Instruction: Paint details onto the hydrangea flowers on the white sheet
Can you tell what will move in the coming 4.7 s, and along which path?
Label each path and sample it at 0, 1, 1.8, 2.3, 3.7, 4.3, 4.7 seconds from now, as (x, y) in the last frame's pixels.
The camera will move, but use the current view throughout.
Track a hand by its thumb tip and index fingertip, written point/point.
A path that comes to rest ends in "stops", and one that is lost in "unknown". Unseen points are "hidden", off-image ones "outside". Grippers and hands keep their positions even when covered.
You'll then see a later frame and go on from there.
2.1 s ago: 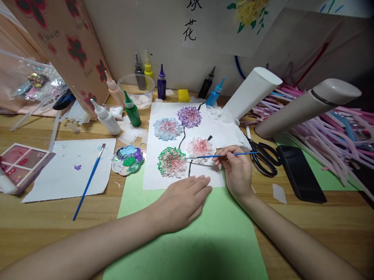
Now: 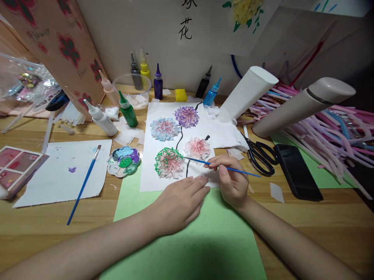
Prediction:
thin blue paintbrush: (222, 167) (158, 163) (205, 153) (229, 163) (227, 166) (227, 168) (198, 165)
left hand: (202, 201)/(211, 189) (202, 207)/(203, 197) (202, 206)/(205, 196) (196, 200)/(207, 191) (197, 198)/(209, 188) (198, 198)/(209, 188) (198, 204)/(209, 191)
right hand: (220, 166)/(210, 167) (154, 164)/(141, 168) (203, 155)/(192, 154) (226, 162)/(222, 162) (218, 166)/(213, 167) (222, 167)/(215, 170) unknown

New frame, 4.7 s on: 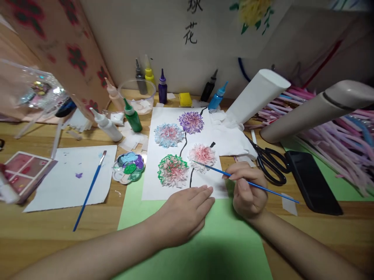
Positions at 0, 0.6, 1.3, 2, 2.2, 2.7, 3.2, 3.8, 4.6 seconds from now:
thin blue paintbrush: (204, 175) (138, 169) (222, 164) (230, 170) (236, 172) (227, 170) (233, 177) (229, 179) (228, 183)

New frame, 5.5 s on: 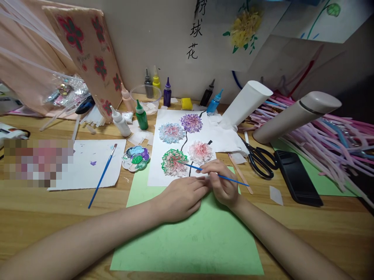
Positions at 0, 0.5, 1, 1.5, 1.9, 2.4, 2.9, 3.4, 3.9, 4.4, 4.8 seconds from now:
thin blue paintbrush: (215, 174) (218, 178) (150, 156) (189, 149) (211, 158) (206, 162) (202, 164) (203, 169) (216, 165) (212, 150) (211, 157)
left hand: (203, 200)/(212, 194) (202, 200)/(208, 196) (201, 203)/(204, 193) (202, 202)/(204, 197) (202, 201)/(209, 195) (202, 201)/(207, 196) (202, 200)/(205, 198) (203, 202)/(204, 199) (203, 201)/(206, 197) (202, 200)/(209, 194) (202, 202)/(209, 195)
right hand: (213, 172)/(203, 173) (214, 177)/(204, 176) (144, 157)/(142, 162) (187, 145)/(178, 155) (206, 154)/(197, 165) (200, 159)/(192, 167) (196, 162)/(190, 170) (198, 167)/(190, 175) (205, 162)/(195, 170) (210, 146)/(199, 158) (206, 152)/(196, 162)

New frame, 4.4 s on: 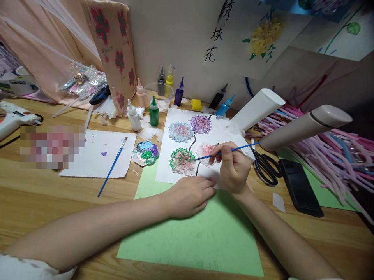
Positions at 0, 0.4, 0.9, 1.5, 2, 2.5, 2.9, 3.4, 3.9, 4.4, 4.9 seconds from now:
thin blue paintbrush: (227, 151) (226, 157) (228, 150) (226, 150) (227, 156) (226, 157) (230, 151) (172, 153) (187, 149) (234, 178) (225, 188)
right hand: (225, 146)/(212, 157) (222, 152)/(209, 161) (227, 144)/(212, 155) (224, 143)/(211, 154) (224, 150)/(211, 161) (223, 153)/(209, 162) (232, 145)/(216, 155) (164, 152)/(160, 157) (184, 148)/(175, 152) (234, 173)/(219, 178) (224, 186)/(212, 187)

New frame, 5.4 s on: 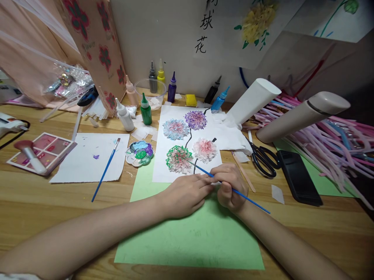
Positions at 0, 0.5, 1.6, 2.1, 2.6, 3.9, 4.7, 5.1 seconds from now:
thin blue paintbrush: (227, 185) (219, 186) (227, 176) (162, 155) (154, 150) (210, 171) (211, 164) (211, 165)
right hand: (221, 185)/(209, 185) (215, 182)/(205, 185) (225, 173)/(211, 176) (152, 154)/(148, 161) (142, 149)/(146, 159) (208, 167)/(198, 169) (209, 160)/(201, 160) (210, 161)/(202, 162)

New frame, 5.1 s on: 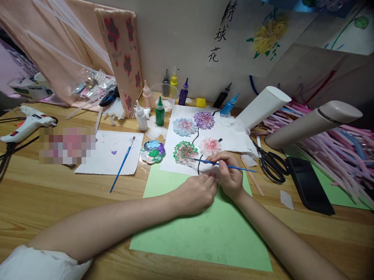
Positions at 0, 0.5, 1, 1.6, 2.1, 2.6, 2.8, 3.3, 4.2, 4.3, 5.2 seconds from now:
thin blue paintbrush: (222, 165) (225, 167) (224, 169) (221, 169) (218, 166) (172, 147) (172, 148) (176, 147) (223, 172) (225, 172) (218, 171)
left hand: (213, 192)/(217, 184) (213, 193)/(216, 182) (214, 193)/(215, 184) (213, 193)/(215, 185) (212, 195)/(213, 190) (211, 196)/(213, 194) (211, 196)/(213, 193) (209, 197)/(210, 195) (214, 192)/(215, 185) (214, 192)/(215, 184) (211, 195)/(212, 191)
right hand: (221, 161)/(213, 161) (225, 164)/(216, 165) (225, 166)/(215, 169) (218, 166)/(210, 168) (212, 161)/(202, 162) (163, 146)/(163, 155) (162, 147)/(164, 156) (169, 144)/(166, 154) (223, 170)/(212, 170) (225, 169)/(214, 169) (215, 167)/(201, 168)

